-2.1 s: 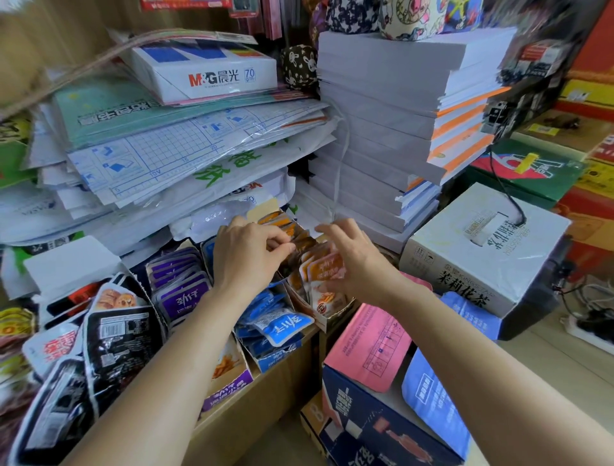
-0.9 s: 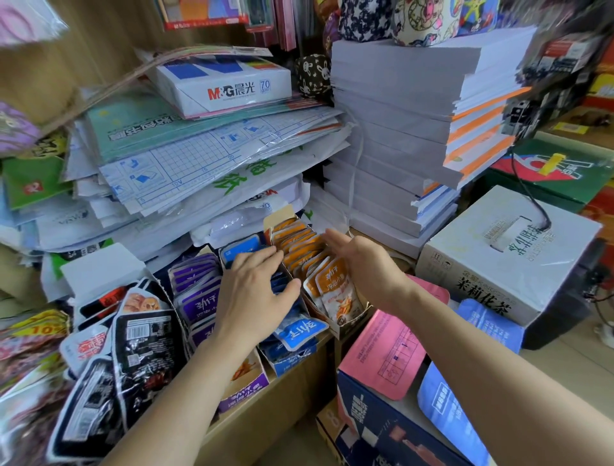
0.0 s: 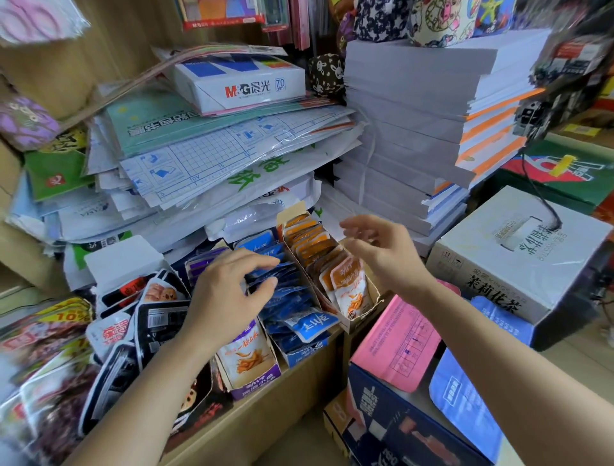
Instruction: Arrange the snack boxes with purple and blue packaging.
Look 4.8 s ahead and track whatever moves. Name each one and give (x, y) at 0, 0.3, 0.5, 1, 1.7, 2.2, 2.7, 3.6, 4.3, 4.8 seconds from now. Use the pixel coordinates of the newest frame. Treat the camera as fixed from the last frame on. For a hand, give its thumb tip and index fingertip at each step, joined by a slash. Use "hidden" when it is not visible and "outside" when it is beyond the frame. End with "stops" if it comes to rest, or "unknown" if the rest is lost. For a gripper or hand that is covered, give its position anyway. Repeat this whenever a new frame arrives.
blue snack packet: (312, 325) (310, 323) (305, 312) (292, 304) (295, 312) (300, 312) (288, 286) hidden hidden hidden
left hand: (271, 280)/(277, 261) (290, 323)/(289, 298) (280, 309)/(280, 286) (261, 278)/(263, 271) (276, 314)/(278, 298) (275, 310)/(275, 307) (270, 281)/(263, 286) (276, 290)/(268, 284) (264, 277)/(261, 272) (288, 306)/(278, 279)
right hand: (347, 239)/(338, 224) (335, 344)/(320, 322) (329, 311)/(322, 308) (314, 280)/(307, 282) (320, 311)/(312, 305) (329, 311)/(325, 309) (306, 283)/(306, 285) (302, 330)/(294, 312) (309, 291)/(302, 289) (309, 286)/(309, 280)

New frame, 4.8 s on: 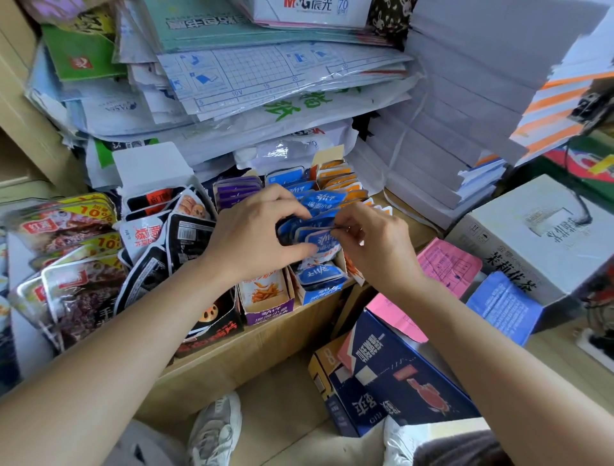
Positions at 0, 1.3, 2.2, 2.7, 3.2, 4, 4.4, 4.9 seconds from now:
left hand: (320, 243)/(311, 217) (307, 227)/(306, 226) (306, 240)/(313, 221) (298, 221)/(302, 221) (322, 235)/(325, 220) (321, 248)/(328, 250) (311, 251)/(323, 231) (309, 242)/(302, 253)
right hand: (339, 230)/(342, 224) (345, 240)/(342, 227) (342, 268)/(341, 220) (345, 273)/(333, 262) (345, 271)/(342, 266) (348, 286)/(336, 267) (348, 281)/(337, 267) (343, 280)/(342, 267)

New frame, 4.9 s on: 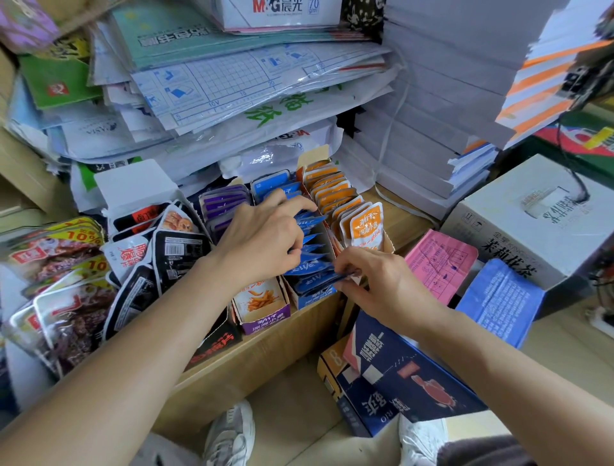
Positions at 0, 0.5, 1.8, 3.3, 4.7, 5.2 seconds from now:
left hand: (299, 245)/(294, 258) (293, 225)/(290, 233) (285, 219)/(285, 220) (277, 205)/(285, 196) (291, 231)/(291, 231) (292, 227)/(293, 234)
right hand: (336, 282)/(334, 268) (328, 256)/(319, 254) (270, 279)/(307, 222) (314, 273)/(309, 219) (313, 276)/(316, 239) (314, 276)/(318, 201)

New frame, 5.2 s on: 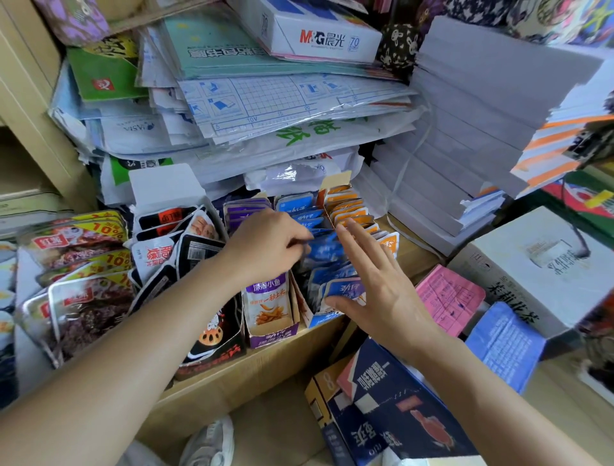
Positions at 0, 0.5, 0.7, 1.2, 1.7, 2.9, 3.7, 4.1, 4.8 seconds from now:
blue snack packet: hidden hidden hidden hidden hidden (310, 232) (323, 249) (330, 258) (320, 255)
left hand: (312, 246)/(311, 253) (303, 248)/(306, 233) (293, 233)/(304, 238) (292, 231)/(304, 219) (302, 226)/(304, 219) (299, 215)/(295, 189) (338, 277)/(330, 245) (327, 262)/(324, 258) (302, 219)/(305, 226)
right hand: (328, 297)/(342, 225) (326, 295)/(333, 244) (327, 294)/(333, 248) (325, 294)/(332, 247) (323, 295)/(330, 244) (345, 306)/(346, 267) (351, 309)/(342, 286) (350, 310)/(342, 288) (347, 305)/(340, 283)

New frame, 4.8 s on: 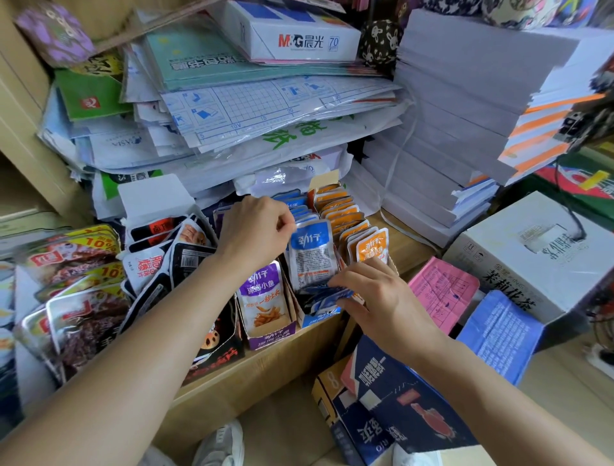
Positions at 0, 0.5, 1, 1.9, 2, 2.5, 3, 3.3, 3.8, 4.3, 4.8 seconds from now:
blue snack packet: (312, 255) (312, 252) (299, 217) (335, 218) (340, 220) (387, 216) (327, 265) (323, 269) hidden hidden hidden
left hand: (291, 221)/(294, 227) (300, 238)/(299, 232) (271, 197)/(268, 192) (330, 225)/(328, 195) (337, 235)/(335, 205) (295, 253)/(303, 252) (293, 245)/(298, 239) (292, 246)/(300, 240) (313, 292)/(319, 286) (312, 283)/(308, 288) (302, 252)/(305, 248)
right hand: (340, 303)/(332, 281) (333, 283)/(323, 250) (337, 291)/(328, 258) (336, 253)/(347, 219) (352, 252)/(341, 227) (398, 225)/(393, 218) (345, 260)/(338, 258) (346, 259)/(339, 251) (354, 283)/(353, 279) (347, 302)/(340, 291) (334, 266)/(338, 258)

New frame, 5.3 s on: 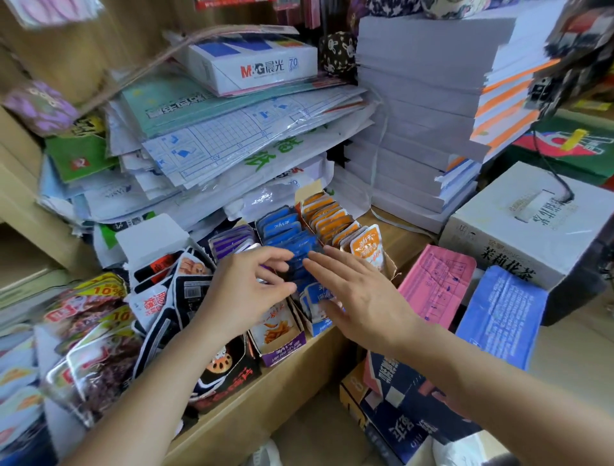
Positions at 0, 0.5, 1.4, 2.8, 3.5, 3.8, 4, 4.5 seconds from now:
purple snack packet: (273, 325) (273, 325) (273, 325) (259, 335) (261, 315) (277, 333) (264, 338) (262, 334)
left hand: (294, 285)/(294, 254) (303, 321)/(299, 280) (327, 375)/(309, 306) (260, 322)/(259, 289) (245, 333)/(238, 326) (215, 293)/(219, 268) (235, 270)/(231, 235) (248, 268)/(254, 266)
right hand: (324, 299)/(306, 256) (331, 313)/(311, 265) (349, 338)/(337, 269) (277, 320)/(265, 287) (274, 305)/(275, 265) (288, 329)/(272, 295) (283, 325)/(266, 276) (268, 335)/(268, 272)

